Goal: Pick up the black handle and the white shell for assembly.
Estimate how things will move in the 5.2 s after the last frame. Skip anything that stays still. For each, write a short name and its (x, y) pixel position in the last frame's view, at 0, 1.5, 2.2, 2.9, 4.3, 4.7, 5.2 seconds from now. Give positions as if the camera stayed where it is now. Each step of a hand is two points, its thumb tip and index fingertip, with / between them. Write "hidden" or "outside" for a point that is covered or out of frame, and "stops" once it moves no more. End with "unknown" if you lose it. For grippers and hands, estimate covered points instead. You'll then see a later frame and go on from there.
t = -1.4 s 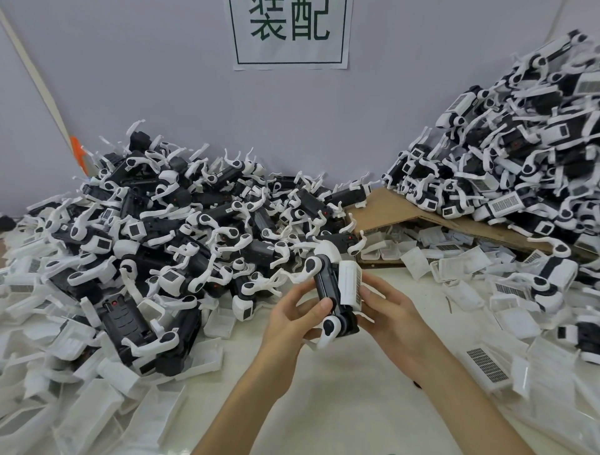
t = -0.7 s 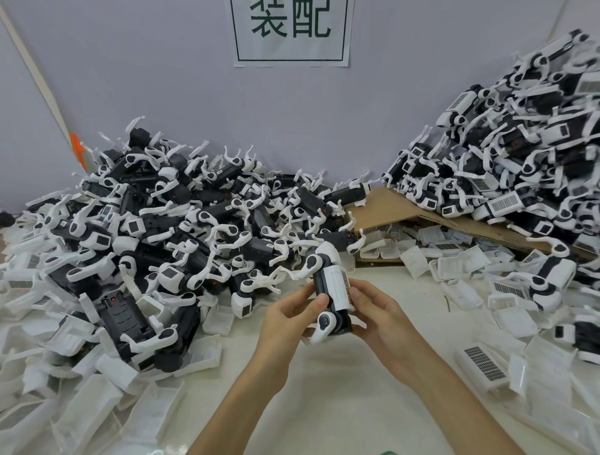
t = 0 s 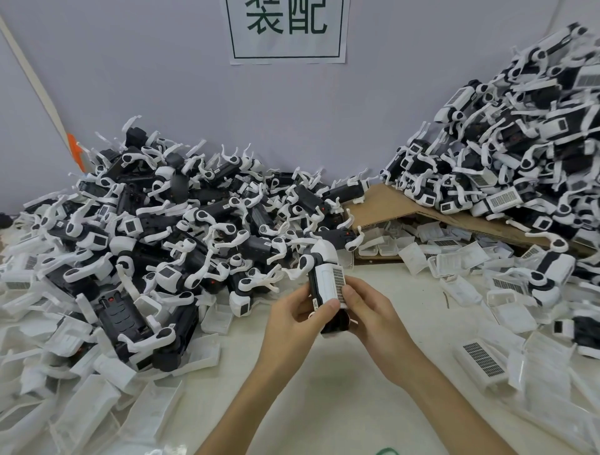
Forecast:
black handle with white legs: (327, 289) (321, 299) (322, 314) (323, 305) (323, 299) (326, 300) (324, 305)
white shell with grille: (331, 285) (311, 311) (316, 324) (323, 311) (325, 301) (327, 300) (321, 307)
left hand: (336, 301)/(338, 281) (307, 315)/(320, 294) (316, 331)/(319, 314) (343, 319)/(340, 301) (351, 318)/(340, 296) (347, 316)/(343, 300) (321, 301)/(326, 291)
right hand: (342, 286)/(327, 277) (320, 318)/(331, 264) (311, 326)/(329, 303) (328, 297)/(312, 293) (334, 291)/(316, 296) (338, 287)/(341, 322) (336, 288)/(341, 271)

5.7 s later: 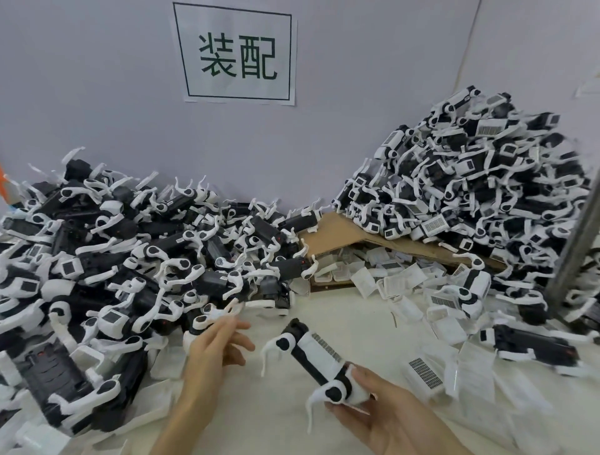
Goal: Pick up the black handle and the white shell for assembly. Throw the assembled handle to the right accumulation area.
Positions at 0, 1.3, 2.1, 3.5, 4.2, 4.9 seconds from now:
black handle with white legs: (273, 293) (275, 289) (260, 324) (265, 344) (261, 342) (269, 339)
white shell with grille: hidden hidden hidden hidden (304, 319) (292, 324)
white shell with grille: (424, 374) (424, 374) (424, 374) (398, 368) (285, 325) hidden
left hand: (232, 318)/(249, 329) (249, 337)/(259, 343) (242, 313)/(280, 330) (262, 326)/(276, 335) (261, 322)/(275, 330) (258, 326)/(281, 339)
right hand: (344, 393)/(324, 378) (275, 311)/(282, 265) (280, 342)/(262, 309) (415, 415)/(418, 337) (297, 340)/(307, 301) (292, 349)/(293, 305)

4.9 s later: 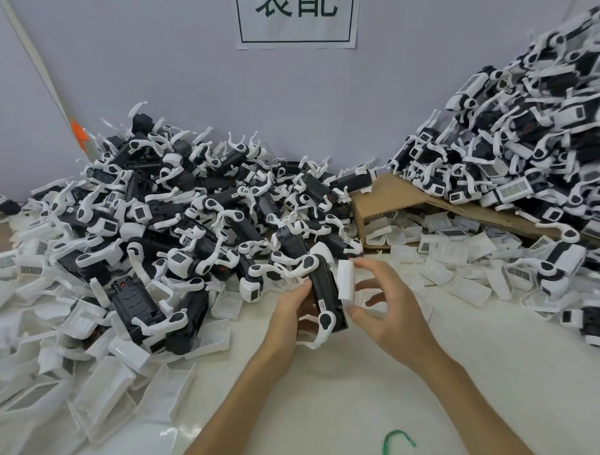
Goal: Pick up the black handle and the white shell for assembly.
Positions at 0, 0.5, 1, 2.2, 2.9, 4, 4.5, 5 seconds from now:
black handle with white legs: (325, 291) (325, 290) (319, 283) (342, 280) (315, 279) (327, 279) (330, 279) (335, 292)
white shell with grille: (346, 281) (337, 283) (324, 273) (343, 265) (318, 283) (330, 281) (333, 283) (330, 305)
left hand: (311, 280)/(332, 295) (310, 280)/(331, 295) (305, 274)/(324, 286) (331, 279)/(355, 287) (316, 266)/(338, 270) (335, 273)/(347, 273) (335, 278)/(350, 274) (345, 312)/(338, 291)
right hand: (345, 305)/(349, 262) (345, 304)/(337, 263) (316, 335)/(323, 269) (342, 290)/(355, 258) (326, 292)/(333, 257) (329, 294)/(328, 269) (330, 293)/(329, 265) (334, 307)/(342, 264)

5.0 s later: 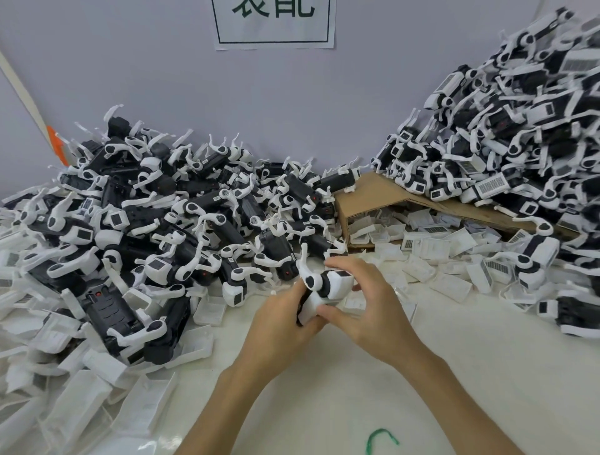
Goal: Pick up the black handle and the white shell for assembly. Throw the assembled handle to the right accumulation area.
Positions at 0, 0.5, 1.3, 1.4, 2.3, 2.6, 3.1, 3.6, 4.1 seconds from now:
black handle with white legs: (317, 293) (320, 296) (323, 299) (325, 298) (317, 300) (311, 303) (371, 294) outside hidden
white shell with grille: (312, 306) (312, 306) (319, 302) (320, 301) (316, 295) (310, 298) (375, 286) outside hidden
left hand: (328, 312)/(321, 291) (330, 318)/(319, 299) (326, 316)/(326, 301) (324, 314)/(323, 301) (301, 284)/(313, 287) (289, 276)/(307, 291) (254, 270)/(285, 285) (276, 274)/(298, 298) (279, 279)/(303, 297)
right hand: (315, 308)/(323, 264) (312, 309)/(323, 276) (326, 303)/(330, 280) (330, 302)/(333, 279) (346, 274)/(334, 270) (344, 278)/(335, 281) (407, 307)/(387, 303) (489, 19)/(480, 14) (357, 288)/(356, 266)

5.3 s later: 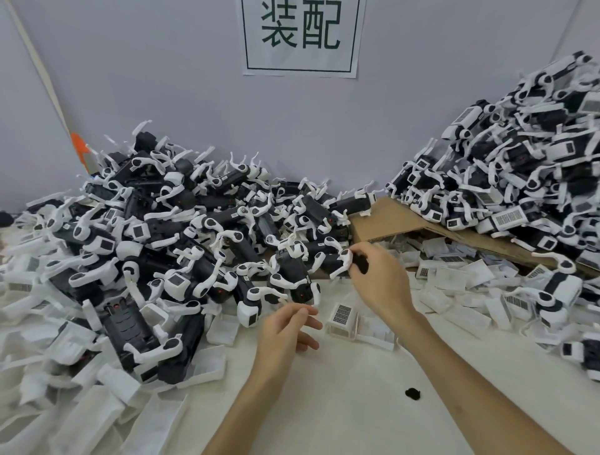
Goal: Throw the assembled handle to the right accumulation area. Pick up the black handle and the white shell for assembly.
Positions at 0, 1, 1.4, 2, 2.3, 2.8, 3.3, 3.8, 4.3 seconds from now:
black handle with white legs: (341, 262) (289, 301) (303, 301) (316, 303) (328, 314) (324, 312) (335, 301) stops
white shell with grille: (342, 318) (343, 318) (341, 289) (344, 302) (344, 316) (333, 306) (338, 301) stops
left hand: (302, 312)/(319, 315) (288, 288)/(303, 295) (294, 293)/(314, 295) (316, 304)/(326, 299) (330, 316)/(332, 304) (322, 309)/(332, 318) (327, 303)/(337, 304) (339, 318)/(342, 294) (338, 316)/(348, 294)
right hand: (352, 260)/(347, 251) (330, 322)/(341, 287) (342, 314)/(352, 263) (359, 287)/(355, 323) (352, 289)/(349, 324) (338, 300)/(342, 322) (351, 290)/(313, 293) (340, 300)/(323, 304) (338, 297)/(328, 304)

